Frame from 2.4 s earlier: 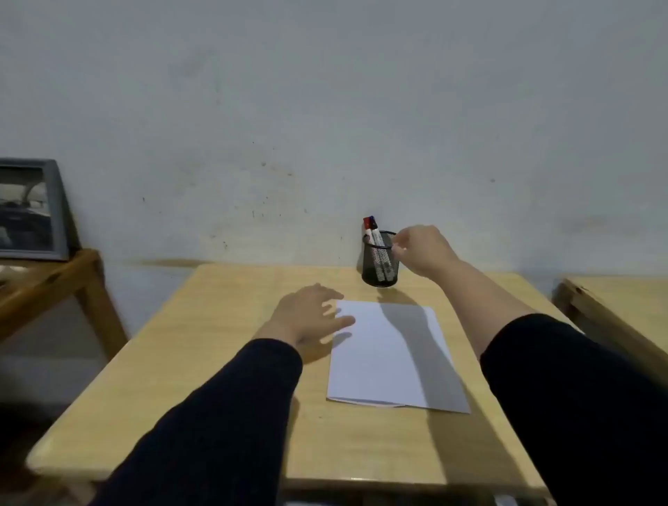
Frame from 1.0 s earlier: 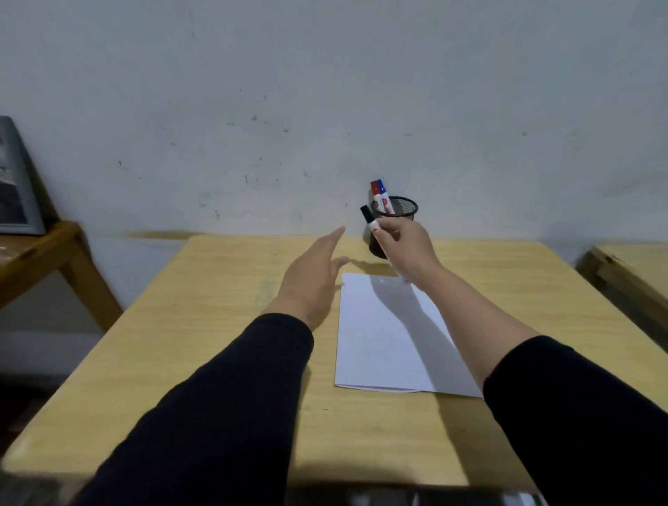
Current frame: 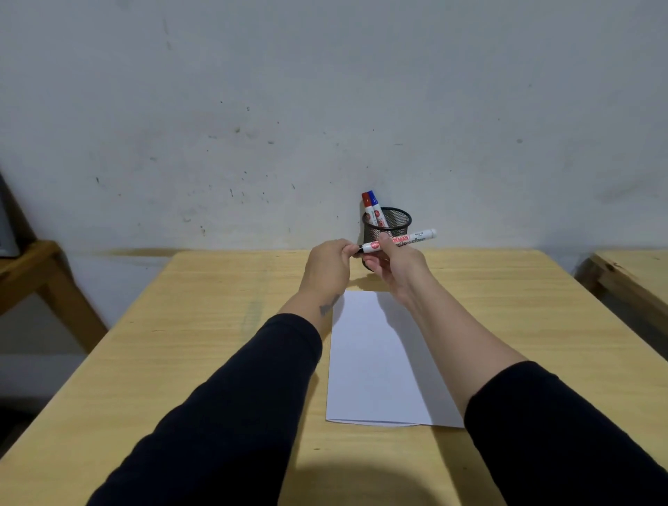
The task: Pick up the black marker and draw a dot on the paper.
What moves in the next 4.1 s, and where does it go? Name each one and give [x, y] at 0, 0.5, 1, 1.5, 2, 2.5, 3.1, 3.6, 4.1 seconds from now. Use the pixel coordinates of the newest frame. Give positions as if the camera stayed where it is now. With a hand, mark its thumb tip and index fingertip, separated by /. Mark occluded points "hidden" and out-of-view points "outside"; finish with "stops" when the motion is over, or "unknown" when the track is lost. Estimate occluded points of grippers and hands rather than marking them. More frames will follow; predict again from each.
black marker: [398, 241] [418, 239] [414, 253] [371, 263] [364, 266] [404, 248] [411, 238] [408, 241] [402, 243]
black marker cap: [355, 251] [345, 267] [347, 276] [346, 277] [345, 278] [344, 280] [356, 239] stops
left hand: [350, 242]/[358, 254] [342, 259]/[342, 272] [348, 275]/[335, 260] [341, 306]/[316, 273] [340, 306]/[316, 274] [344, 273]/[343, 251] [352, 239]/[353, 232] [355, 245]/[358, 239] [350, 242]/[354, 240]
right hand: [379, 235]/[369, 246] [403, 234]/[395, 244] [387, 240]/[386, 255] [346, 261]/[347, 282] [342, 269]/[343, 290] [379, 248]/[373, 253] [386, 235]/[385, 236] [380, 239]/[379, 239] [372, 240]/[372, 240]

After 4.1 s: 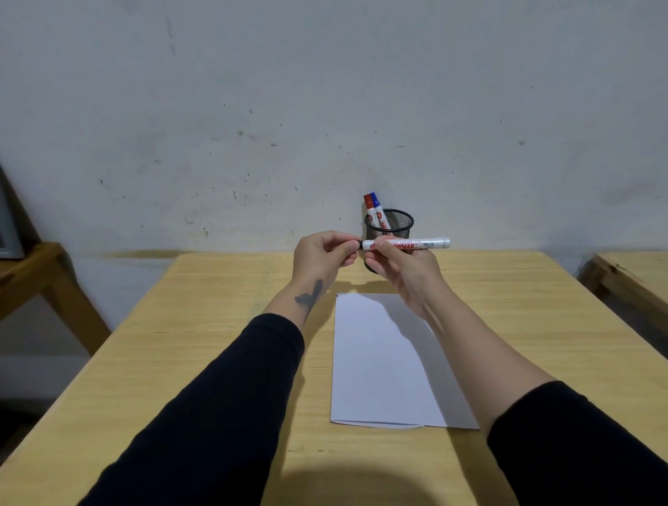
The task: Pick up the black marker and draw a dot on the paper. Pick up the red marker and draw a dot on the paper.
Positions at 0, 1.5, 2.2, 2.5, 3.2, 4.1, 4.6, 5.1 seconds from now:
black marker: [405, 244] [390, 204] [390, 222] stops
red marker: [375, 220] [375, 220] [395, 188] [381, 229] [387, 248] [392, 253] [379, 267] [375, 269]
black marker cap: [358, 245] [389, 195] stops
red marker cap: [368, 201] [368, 201] [370, 156] [357, 215] [347, 252] [332, 282] stops
left hand: [353, 243]/[357, 241] [400, 241]/[376, 213] [358, 168]/[352, 150] [355, 212]/[361, 210] [341, 246]/[350, 251] [340, 279]/[325, 271] [346, 302]/[319, 273] [347, 304]/[319, 275]
right hand: [374, 241]/[375, 241] [372, 217]/[381, 218] [382, 172]/[380, 171] [370, 219]/[367, 217] [369, 239]/[365, 250] [369, 245]/[369, 256] [357, 264]/[356, 281] [357, 271]/[359, 284]

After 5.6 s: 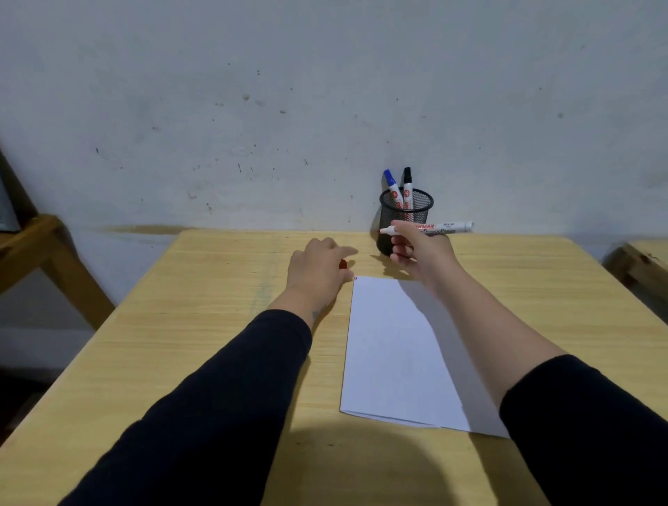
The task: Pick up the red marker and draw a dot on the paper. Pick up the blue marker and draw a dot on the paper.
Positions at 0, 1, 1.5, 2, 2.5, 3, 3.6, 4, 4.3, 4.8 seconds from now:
red marker: [427, 228] [461, 214] [429, 202] [440, 130] [422, 180] [399, 209] stops
blue marker: [398, 199] [398, 199] [398, 199] [398, 199] [398, 199] [397, 172] [394, 182] [426, 140] [421, 215] [427, 223]
red marker cap: [343, 264] [383, 221] [373, 202] [431, 100] [420, 177] [386, 177] stops
blue marker cap: [389, 177] [389, 177] [389, 177] [389, 177] [389, 177] [389, 173] [388, 168] [413, 104] [391, 183] [376, 215]
left hand: [351, 266]/[353, 245] [382, 219]/[387, 219] [371, 194]/[375, 198] [408, 211]/[364, 182] [418, 223]/[396, 201] [411, 226]/[393, 207] [417, 223]/[389, 203] [399, 202]/[367, 181] [398, 184]/[396, 172] [374, 210]/[374, 208]
right hand: [392, 227]/[390, 232] [399, 220]/[398, 218] [400, 199]/[416, 168] [427, 128]/[427, 124] [410, 194]/[423, 174] [399, 180]/[394, 176] [395, 183]/[396, 185] [419, 119]/[417, 113] [406, 196]/[395, 193] [403, 202]/[396, 218]

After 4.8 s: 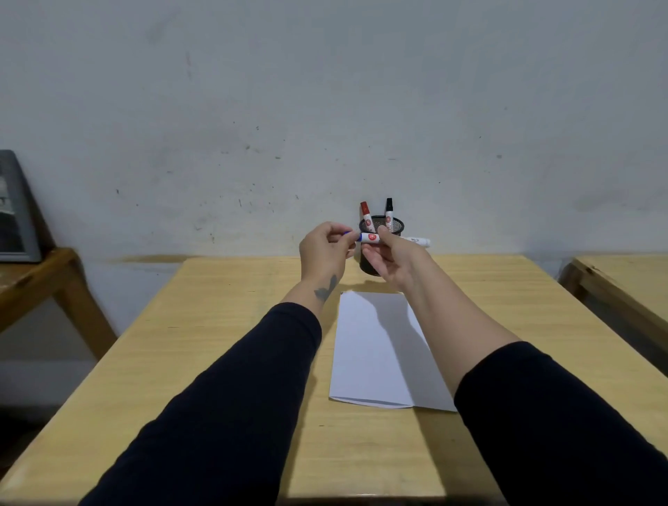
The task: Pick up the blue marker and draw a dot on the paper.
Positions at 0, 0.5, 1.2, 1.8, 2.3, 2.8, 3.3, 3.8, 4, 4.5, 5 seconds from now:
blue marker: [392, 240] [403, 243] [375, 268] [369, 272] [395, 256] [413, 228] [411, 232] [404, 238] [386, 227] [385, 208] [382, 203]
blue marker cap: [355, 237] [325, 275] [333, 295] [333, 295] [332, 292] [344, 235] [359, 237] [354, 242] [344, 225] [370, 197] [381, 188]
left hand: [353, 233]/[353, 232] [329, 273]/[326, 273] [345, 302]/[322, 281] [345, 303]/[321, 282] [336, 292]/[340, 276] [346, 237]/[347, 233] [360, 238]/[362, 235] [356, 241]/[362, 241] [344, 222]/[347, 223] [365, 208]/[357, 195] [395, 246]/[371, 226]
right hand: [376, 227]/[371, 239] [387, 239]/[384, 246] [354, 264]/[352, 275] [353, 273]/[356, 285] [368, 264]/[368, 260] [384, 232]/[383, 230] [379, 237]/[379, 234] [372, 240]/[370, 241] [387, 235]/[419, 229] [384, 209]/[384, 205] [380, 205]/[380, 208]

